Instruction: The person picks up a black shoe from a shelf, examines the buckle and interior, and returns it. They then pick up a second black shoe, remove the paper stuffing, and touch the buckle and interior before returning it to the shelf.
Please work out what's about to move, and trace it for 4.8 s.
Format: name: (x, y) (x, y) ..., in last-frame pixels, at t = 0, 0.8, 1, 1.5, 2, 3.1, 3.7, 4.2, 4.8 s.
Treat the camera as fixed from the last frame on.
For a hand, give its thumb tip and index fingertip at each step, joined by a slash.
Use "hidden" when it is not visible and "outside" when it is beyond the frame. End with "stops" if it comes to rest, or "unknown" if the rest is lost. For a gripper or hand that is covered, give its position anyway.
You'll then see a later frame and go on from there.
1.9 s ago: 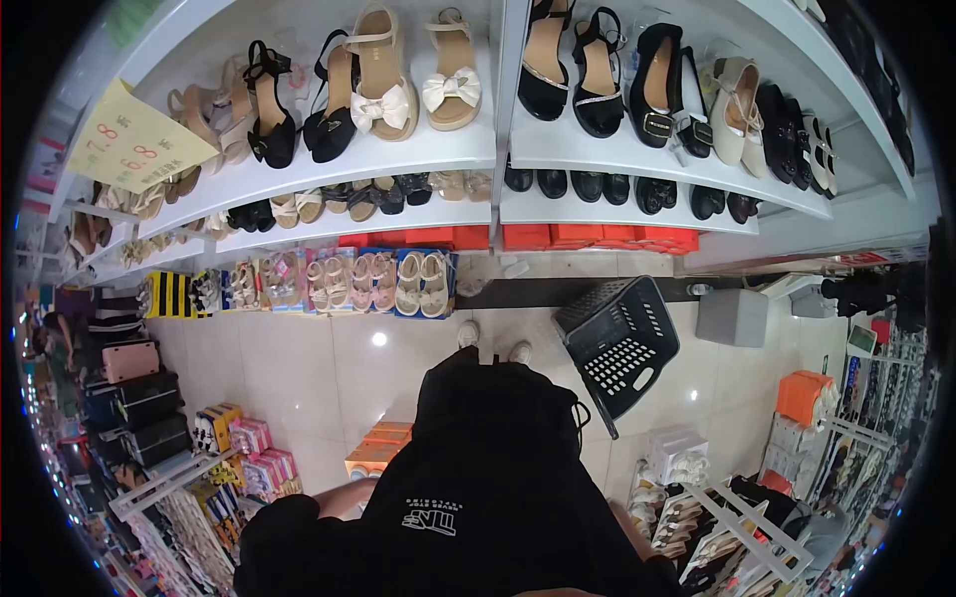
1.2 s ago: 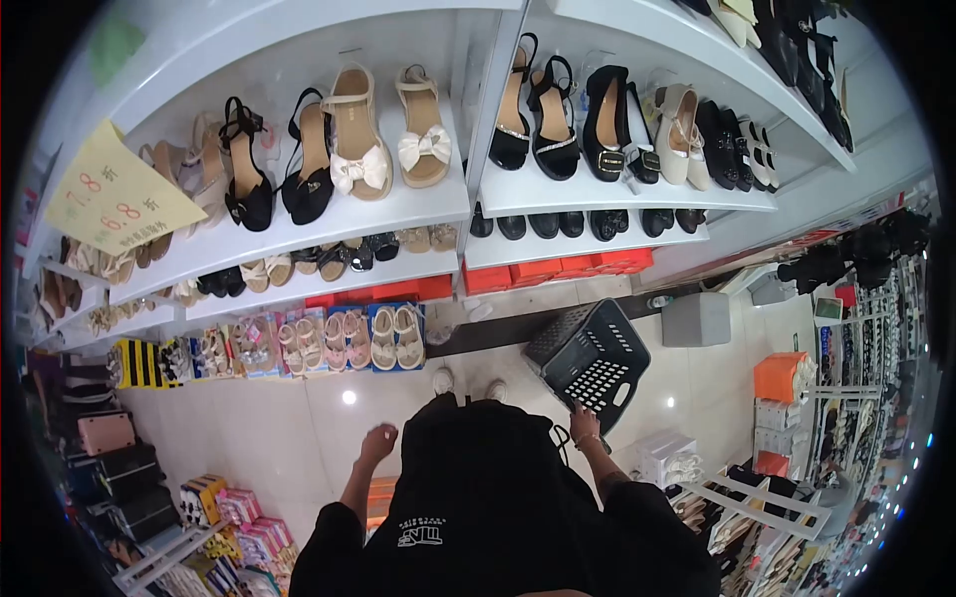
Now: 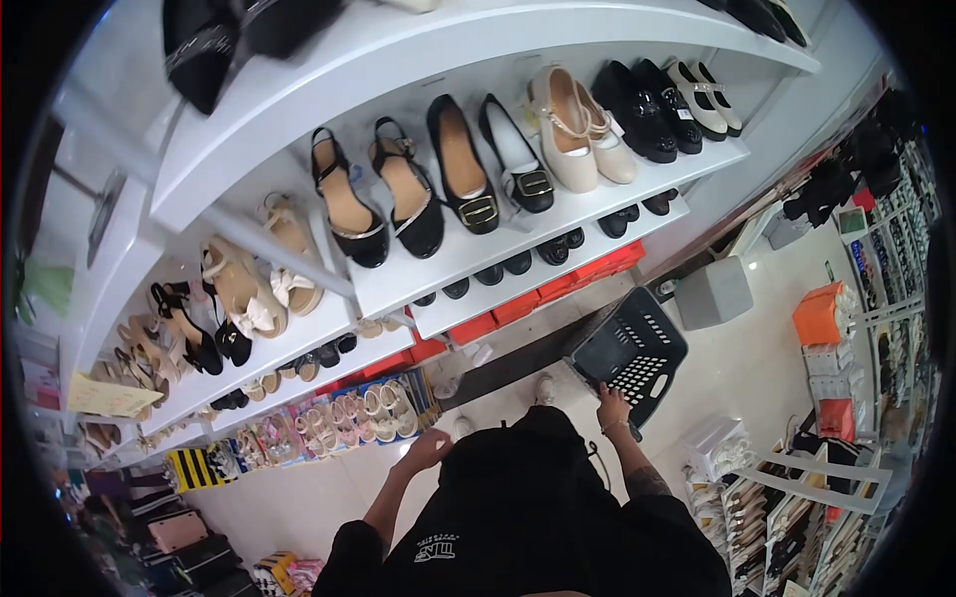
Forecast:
dark plastic shopping basket: (630, 352) (668, 326) stops
glossy black loafer with buckle: (553, 251) (553, 251) (553, 251) (553, 251) (553, 251) (562, 264) (595, 319) (609, 355) (584, 343)
left hand: (450, 446)/(448, 441) (491, 224)/(489, 203) (490, 225)/(484, 202) (493, 224)/(485, 201) (488, 224)/(477, 198) (488, 223)/(477, 199) (537, 290)/(518, 268) (634, 347)/(627, 306) (628, 337)/(635, 321)
right hand: (603, 399)/(604, 383) (629, 359)/(634, 344) (630, 354)/(641, 338) (615, 320)/(617, 305) (547, 234)/(547, 215) (570, 232)/(567, 228) (643, 314)/(638, 306) (675, 340)/(667, 332) (690, 361)/(688, 347)

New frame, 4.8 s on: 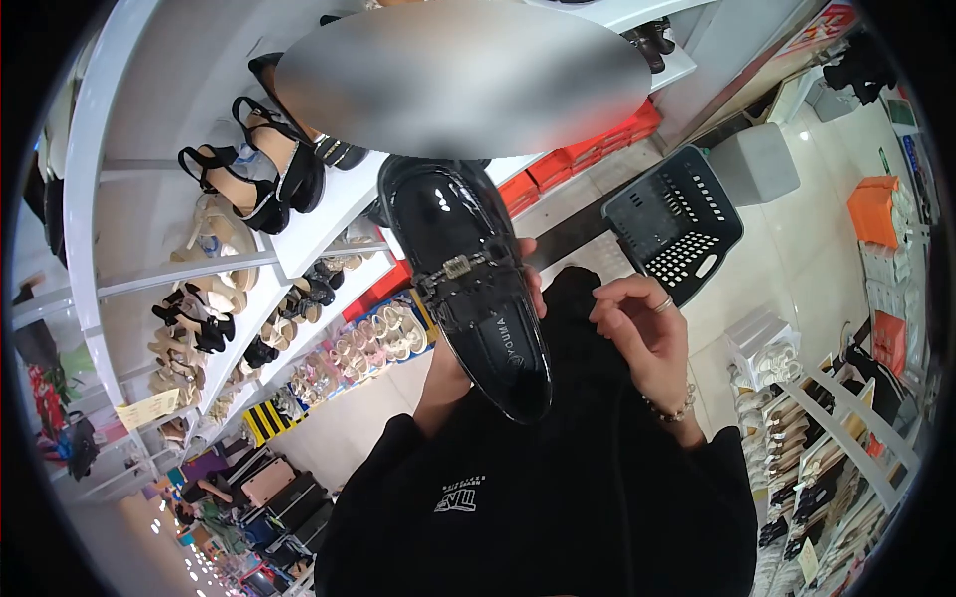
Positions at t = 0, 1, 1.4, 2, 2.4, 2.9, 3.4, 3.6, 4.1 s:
glossy black loafer with buckle: (466, 281) (493, 293) (495, 299) (534, 296) (534, 294) (495, 296) (510, 289) (500, 286) (479, 273)
left hand: (475, 289)/(528, 246) (487, 293)/(534, 271) (509, 321)/(534, 270) (548, 340)/(577, 284) (526, 311)/(569, 274) (481, 286)/(573, 273) (493, 268)/(594, 294) (481, 275)/(579, 290) (465, 271)/(544, 261)
right hand: (606, 316)/(601, 294) (564, 342)/(563, 313) (567, 351)/(567, 320) (599, 361)/(604, 322) (599, 361)/(604, 323) (579, 386)/(584, 349) (583, 381)/(579, 354) (577, 391)/(579, 365) (490, 507)/(497, 533)

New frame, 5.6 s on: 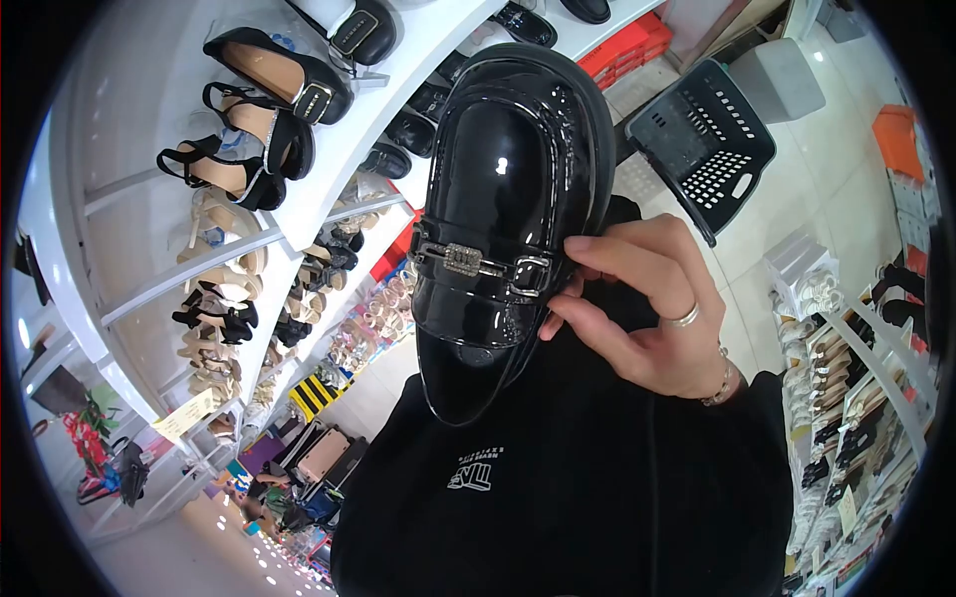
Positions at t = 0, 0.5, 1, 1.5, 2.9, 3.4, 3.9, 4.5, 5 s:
glossy black loafer with buckle: (500, 239) (525, 239) (524, 240) (487, 219) (435, 270) hidden hidden hidden (477, 239)
left hand: (496, 226)/(570, 215) (509, 211)/(574, 195) (481, 247)/(536, 226) (455, 271)/(511, 205) (474, 327)/(482, 231) unknown
right hand: (561, 303)/(580, 244) (607, 373)/(637, 311) (581, 338)/(590, 264) (624, 406)/(719, 306) (543, 408)/(529, 350) (556, 414)/(561, 333) (563, 410)/(564, 344) (561, 369)/(572, 309) (561, 368)/(569, 324)

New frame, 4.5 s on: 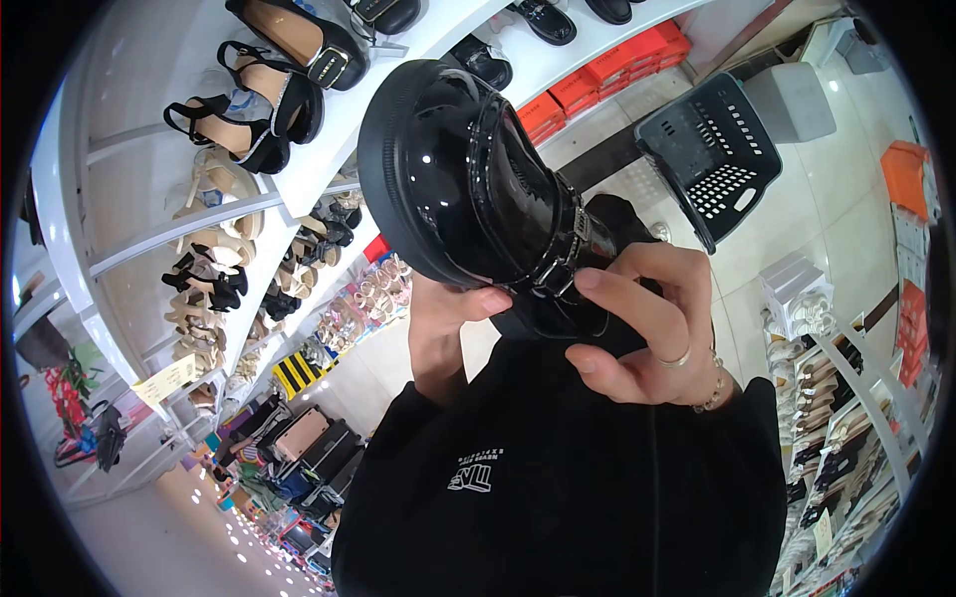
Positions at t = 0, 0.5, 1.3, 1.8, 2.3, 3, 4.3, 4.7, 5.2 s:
glossy black loafer with buckle: hidden (488, 205) (506, 224) (527, 164) (611, 191) (622, 177) (496, 21) (493, 25) (510, 18)
right hand: (565, 344)/(586, 275) (565, 344)/(581, 293) (604, 339)/(646, 262) (633, 177)/(612, 175) (658, 191)/(633, 175) (635, 174)/(641, 158) (502, 36)/(504, 18) (504, 39)/(501, 25) (518, 36)/(532, 14)

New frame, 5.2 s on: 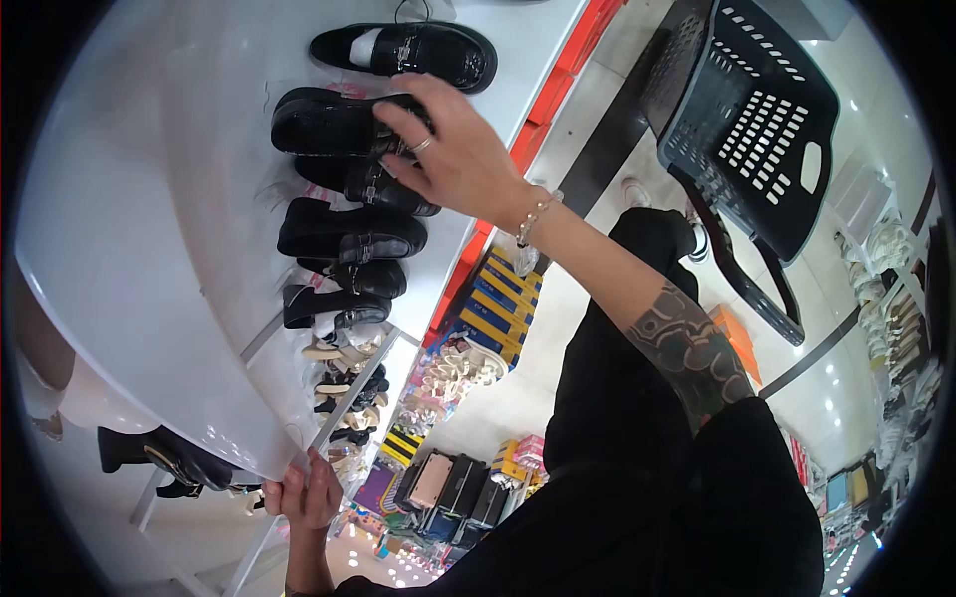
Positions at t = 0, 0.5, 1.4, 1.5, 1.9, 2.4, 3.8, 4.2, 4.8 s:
glossy black loafer with buckle: (361, 124) (396, 141) stops
matte black loafer with buckle: hidden outside (757, 412) (725, 491) (670, 584) (674, 596) outside outside outside
left hand: (306, 454)/(316, 464) (311, 456)/(316, 454) (316, 471)/(318, 472) (317, 475)/(314, 480) (332, 473)/(321, 507) outside unknown
right hand: (394, 158)/(382, 109) outside (721, 538)/(804, 411) outside/(781, 482) outside outside unknown

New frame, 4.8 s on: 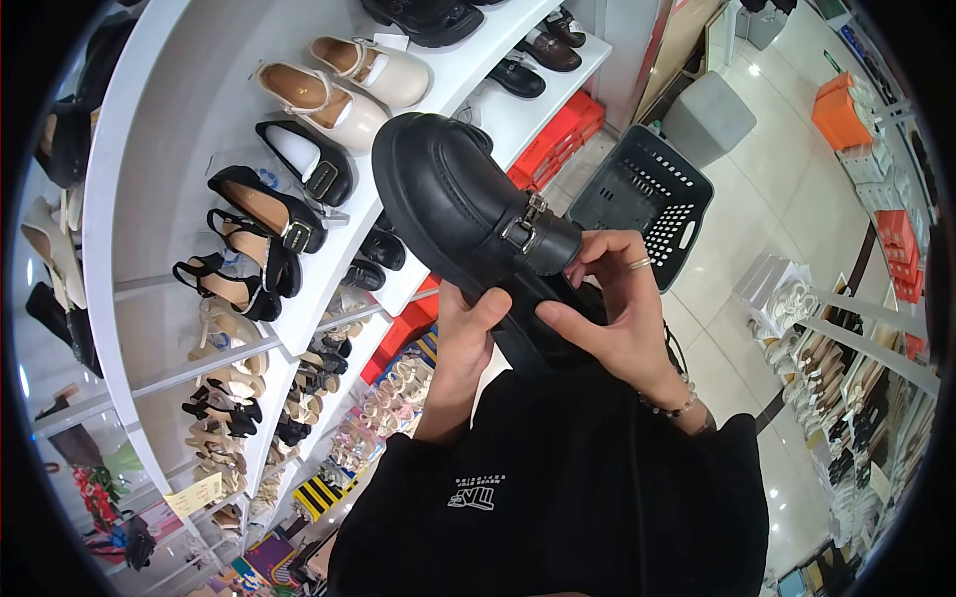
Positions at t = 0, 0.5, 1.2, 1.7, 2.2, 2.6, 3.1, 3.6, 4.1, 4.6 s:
matte black loafer with buckle: (485, 239) (450, 253) (395, 292) (370, 330) (418, 396) (405, 498) (466, 528) (472, 566) (494, 485) (617, 346)
left hand: (502, 292)/(496, 236) (406, 267)/(483, 223) (372, 286)/(447, 251) (345, 337)/(396, 271) (388, 395)/(419, 322) (391, 474)/(407, 427) (419, 536)/(428, 506) (429, 559)/(448, 549) (490, 497)/(504, 463) (621, 402)/(550, 398)
right hand: (543, 314)/(585, 255) (537, 309)/(555, 250) (498, 331)/(496, 300) (521, 342)/(489, 318) (554, 428)/(539, 380) (507, 517)/(485, 474) (524, 594)/(493, 575) (513, 582)/(489, 592) (554, 503)/(540, 488) (669, 303)/(623, 328)

